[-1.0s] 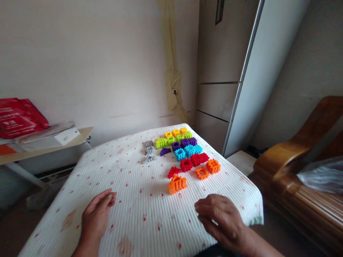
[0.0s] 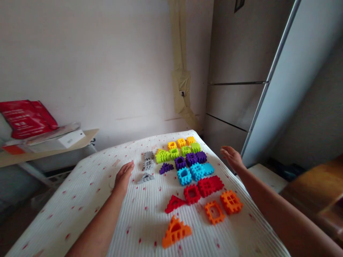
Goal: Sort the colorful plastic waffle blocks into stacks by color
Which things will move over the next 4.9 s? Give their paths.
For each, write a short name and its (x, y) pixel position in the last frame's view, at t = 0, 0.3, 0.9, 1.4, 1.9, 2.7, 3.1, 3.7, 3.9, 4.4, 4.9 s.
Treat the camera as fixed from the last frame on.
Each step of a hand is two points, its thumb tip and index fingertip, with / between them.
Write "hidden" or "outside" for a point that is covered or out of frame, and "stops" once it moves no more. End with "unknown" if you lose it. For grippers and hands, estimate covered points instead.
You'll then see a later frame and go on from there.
pile of colorful waffle blocks: (188, 173) (188, 173) (188, 179) (179, 186) (163, 197) (156, 207) (156, 217) (143, 225) (147, 224) (148, 228) (141, 227)
left hand: (133, 165)/(134, 163) (140, 154)/(141, 152) (150, 151)/(151, 148) (159, 159)/(158, 154) (141, 169)/(144, 167) (121, 169)/(126, 165) (132, 166)/(136, 160) (113, 184)/(122, 182) (109, 204)/(116, 193) (119, 222)/(123, 197) (117, 222)/(121, 204)
right hand: (221, 150)/(220, 149) (209, 142)/(208, 142) (192, 140)/(193, 138) (184, 144)/(181, 144) (162, 152)/(161, 153) unknown

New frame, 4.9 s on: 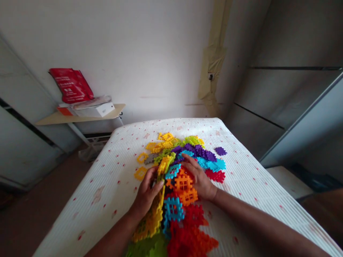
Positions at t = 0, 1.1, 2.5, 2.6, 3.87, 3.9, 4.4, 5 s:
pile of colorful waffle blocks: (176, 189) (170, 190) (166, 185) (165, 184) (161, 183) (161, 183) (163, 177) (167, 180)
left hand: (160, 181)/(160, 168) (146, 253)/(157, 246) (142, 151)/(139, 145) (145, 152)/(144, 147) (134, 148)/(133, 147) (134, 148)/(133, 146) (151, 138)/(148, 132) (162, 138)/(160, 138)
right hand: (180, 183)/(178, 165) (198, 150)/(199, 144) (197, 241)/(194, 197) (194, 223)/(193, 185) (200, 139)/(200, 135) (202, 138)/(203, 136) (177, 137)/(178, 134) (172, 140)/(171, 136)

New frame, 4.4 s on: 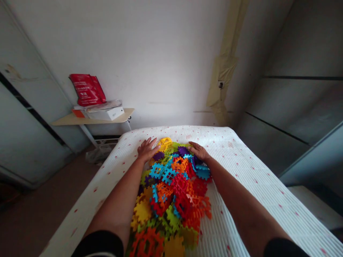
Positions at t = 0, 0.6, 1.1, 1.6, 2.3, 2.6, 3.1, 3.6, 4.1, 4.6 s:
pile of colorful waffle blocks: (170, 191) (175, 195) (169, 199) (159, 208) (158, 208) (160, 209) (165, 216) (167, 222) (168, 220) (167, 225)
left hand: (159, 146)/(156, 139) (171, 147)/(169, 146) (159, 152)/(154, 157) (144, 159)/(143, 161) (129, 166)/(131, 164) (133, 169)/(137, 166) (133, 167)/(135, 171) (125, 170)/(131, 169) (120, 182)/(128, 176) (118, 190)/(126, 183)
right hand: (188, 147)/(188, 143) (182, 150)/(180, 145) (167, 151)/(164, 150) (145, 164)/(145, 163) (158, 152)/(160, 146) (159, 157)/(158, 156) (154, 173)/(152, 164) (171, 178)/(166, 168) (213, 178)/(209, 176) (187, 208)/(180, 190)

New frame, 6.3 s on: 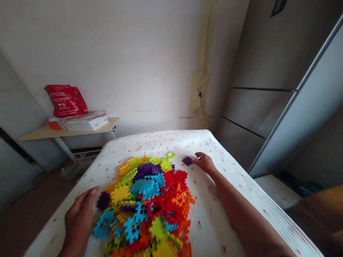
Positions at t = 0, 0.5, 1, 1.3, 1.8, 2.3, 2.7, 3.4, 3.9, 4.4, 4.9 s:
purple square waffle block: (188, 161) (197, 149) (204, 144) stops
light blue square waffle block: hidden hidden hidden hidden hidden (162, 179) (162, 178) (198, 155) (208, 150) stops
left hand: (95, 191)/(98, 188) (148, 170)/(156, 163) (141, 176)/(146, 173) (138, 182)/(137, 185) (125, 189)/(129, 189) (147, 191)/(153, 184) (146, 186)/(153, 179) (161, 189)/(165, 184) (157, 200)/(161, 193) stops
right hand: (193, 161)/(194, 156) (197, 153)/(197, 148) (202, 146)/(204, 143) (199, 148)/(200, 144) (182, 162)/(180, 160) (174, 179)/(170, 178) (169, 183)/(167, 178) (198, 161)/(199, 155) (208, 153)/(210, 152) (204, 145)/(207, 141) (201, 145)/(205, 143)

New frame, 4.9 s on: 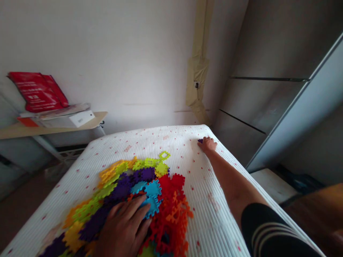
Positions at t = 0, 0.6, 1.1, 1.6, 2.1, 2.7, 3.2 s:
red square waffle block: hidden hidden (164, 185) (164, 185) (164, 185) (165, 182) (167, 178)
left hand: (147, 218)/(152, 208) (145, 218)/(150, 212) (122, 214)/(130, 202) (79, 227)/(93, 210) (56, 225)/(60, 213) (89, 218)/(93, 209) (89, 219)/(94, 211)
right hand: (200, 142)/(204, 141) (197, 145)/(200, 140) (206, 183)/(202, 179) (207, 186)/(204, 184) (207, 186)/(204, 185) (169, 181)/(168, 176) (172, 171)/(170, 167)

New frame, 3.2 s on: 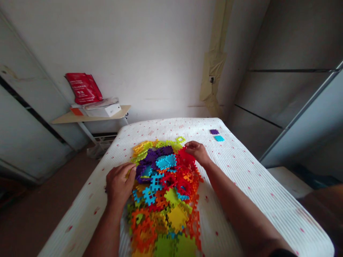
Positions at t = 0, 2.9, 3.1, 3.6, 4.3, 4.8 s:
red square waffle block: (183, 152) (225, 146) stops
left hand: (134, 168)/(136, 166) (133, 168)/(134, 167) (132, 168)/(133, 167) (145, 173)/(148, 169) (173, 187)/(178, 180) (161, 179)/(170, 176)
right hand: (187, 150)/(185, 147) (237, 148)/(231, 143) (240, 149)/(234, 146) (215, 161)/(213, 160) (198, 179)/(194, 176) (202, 168)/(200, 164)

